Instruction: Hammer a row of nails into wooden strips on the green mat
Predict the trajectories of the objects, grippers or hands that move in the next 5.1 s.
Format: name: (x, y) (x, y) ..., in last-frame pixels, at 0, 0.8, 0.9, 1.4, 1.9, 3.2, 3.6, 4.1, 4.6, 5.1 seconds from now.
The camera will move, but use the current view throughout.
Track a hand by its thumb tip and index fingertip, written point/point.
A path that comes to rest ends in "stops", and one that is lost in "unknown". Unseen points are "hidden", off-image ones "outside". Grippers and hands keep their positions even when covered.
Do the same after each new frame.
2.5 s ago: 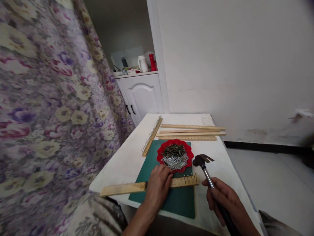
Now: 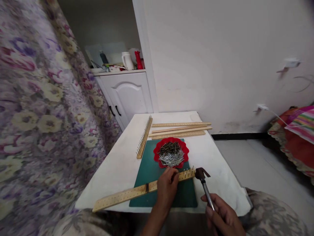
claw hammer: (208, 195) (195, 189) (192, 186) (192, 188) (198, 188) (202, 191) (203, 191) (204, 195) (209, 198) (209, 198)
metal nail: hidden hidden hidden hidden hidden hidden (169, 166) (189, 196) (180, 179) (181, 175)
left hand: (177, 174)/(180, 177) (179, 174)/(182, 175) (179, 174)/(181, 177) (178, 175)/(181, 177) (172, 169)/(174, 170) (170, 160)/(171, 161) (168, 168)/(170, 172) (186, 197)/(184, 197) (180, 182)/(180, 185) (179, 176)/(182, 178)
right hand: (205, 205)/(204, 200) (196, 196)/(192, 196) (193, 194)/(190, 194) (191, 195)/(188, 195) (197, 197)/(193, 194) (201, 197)/(196, 192) (197, 195)/(196, 190) (195, 194)/(196, 188) (201, 196)/(200, 191) (200, 197)/(200, 193)

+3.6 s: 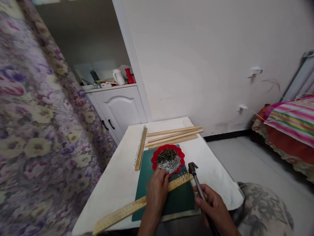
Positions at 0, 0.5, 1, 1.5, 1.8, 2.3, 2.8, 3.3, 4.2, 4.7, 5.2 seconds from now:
claw hammer: (200, 190) (202, 194) (206, 196) (206, 196) (204, 197) (194, 197) (193, 197) (199, 199) (199, 197) (203, 192) (205, 194)
metal nail: (168, 173) (188, 198) (179, 183) (180, 180) (181, 179) (181, 181) (180, 181) (179, 180) hidden hidden hidden
left hand: (167, 175)/(169, 179) (186, 199)/(185, 200) (180, 186)/(180, 189) (178, 181)/(181, 183) (179, 181)/(182, 183) (179, 182)/(182, 184) (178, 183)/(182, 185) (175, 179)/(177, 180) (166, 168)/(167, 170) (188, 206)/(190, 210) (192, 208)/(190, 205)
right hand: (195, 194)/(194, 191) (193, 194)/(194, 189) (199, 196)/(199, 191) (198, 197)/(198, 193) (198, 200)/(198, 198) (191, 203)/(190, 201) (190, 205)/(190, 203) (194, 205)/(193, 203) (196, 205)/(194, 202) (197, 196)/(197, 191) (199, 197)/(199, 193)

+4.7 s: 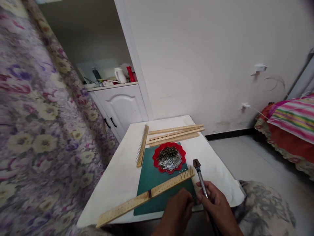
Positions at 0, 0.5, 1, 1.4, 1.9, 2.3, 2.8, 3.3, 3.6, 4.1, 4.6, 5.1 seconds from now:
claw hammer: (204, 187) (205, 190) (205, 190) (203, 191) (202, 191) (189, 190) (187, 189) (190, 187) (198, 189) (200, 190) (201, 189) (203, 192)
metal nail: (193, 201) (194, 200) (176, 180) (176, 175) (177, 175) (177, 176) (177, 176) (177, 177) (177, 178) hidden hidden hidden
metal nail: hidden hidden hidden hidden hidden hidden hidden hidden hidden hidden (192, 194) (196, 205)
left hand: (188, 201)/(190, 205) (192, 203)/(190, 200) (178, 182)/(178, 184) (175, 174)/(177, 177) (176, 175)/(178, 177) (176, 176)/(177, 178) (175, 177)/(177, 181) (176, 177)/(178, 178) (169, 170)/(171, 171) (169, 165)/(170, 167) (186, 190)/(188, 196) (195, 208)/(196, 213)
right hand: (197, 192)/(197, 187) (199, 193)/(199, 189) (198, 194)/(198, 190) (197, 196)/(197, 192) (196, 197)/(196, 194) (185, 197)/(185, 194) (183, 194)/(184, 192) (187, 193)/(188, 192) (195, 195)/(193, 193) (196, 197)/(195, 195) (195, 196)/(195, 190) (198, 200)/(197, 193)

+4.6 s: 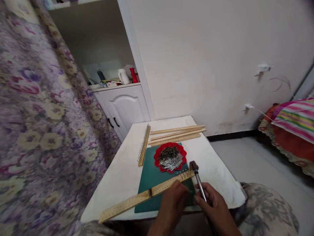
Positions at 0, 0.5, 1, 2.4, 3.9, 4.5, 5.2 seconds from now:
claw hammer: (201, 189) (203, 192) (205, 191) (193, 191) (202, 187) (204, 188) (199, 188)
metal nail: (192, 193) (196, 205) (194, 202) (180, 178) hidden hidden hidden
left hand: (185, 189)/(188, 195) (194, 207)/(195, 212) (193, 203)/(193, 204) (178, 179)/(180, 181) (177, 165)/(177, 165) (172, 164)/(173, 166) (179, 175)/(179, 175)
right hand: (195, 196)/(195, 190) (198, 199)/(197, 193) (198, 196)/(199, 191) (191, 201)/(191, 198) (200, 197)/(198, 194) (201, 196)/(200, 194) (191, 192)/(193, 186)

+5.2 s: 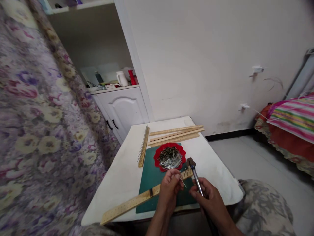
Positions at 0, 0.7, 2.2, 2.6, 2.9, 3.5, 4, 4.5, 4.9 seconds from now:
claw hammer: (199, 186) (198, 192) (185, 187) (186, 187) (197, 187) (201, 184) (201, 184) (202, 186) (200, 188)
metal nail: (183, 182) hidden (175, 176) (175, 176) (174, 177) hidden hidden hidden hidden
right hand: (191, 189)/(192, 184) (194, 199)/(193, 193) (182, 194)/(182, 191) (182, 194)/(182, 192) (192, 192)/(192, 190) (198, 189)/(197, 188) (197, 188)/(197, 187) (195, 190)/(196, 186) (194, 195)/(195, 189)

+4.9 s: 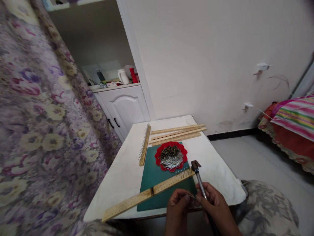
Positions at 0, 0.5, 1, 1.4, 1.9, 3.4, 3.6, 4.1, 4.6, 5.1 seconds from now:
claw hammer: (202, 188) (203, 189) (203, 188) (190, 189) (189, 190) (202, 185) (203, 184) (206, 187) stops
metal nail: (192, 197) (176, 178) (178, 177) (178, 178) (177, 179) hidden hidden hidden hidden hidden
metal nail: hidden hidden hidden hidden hidden (172, 166) (193, 189) (196, 195) (173, 179) (174, 176)
left hand: (188, 196)/(188, 196) (176, 177)/(178, 180) (177, 178)/(179, 180) (176, 179)/(178, 181) (176, 179)/(179, 182) (173, 168)/(175, 172) (186, 190)/(188, 196) (194, 198)/(192, 197) (173, 179)/(174, 182) (172, 175)/(174, 178)
right hand: (195, 194)/(197, 188) (198, 191)/(198, 187) (197, 193)/(197, 191) (187, 200)/(188, 197) (187, 201)/(187, 198) (197, 191)/(197, 189) (196, 189)/(197, 185) (199, 189)/(199, 186) (199, 191)/(199, 187) (200, 191)/(198, 188)

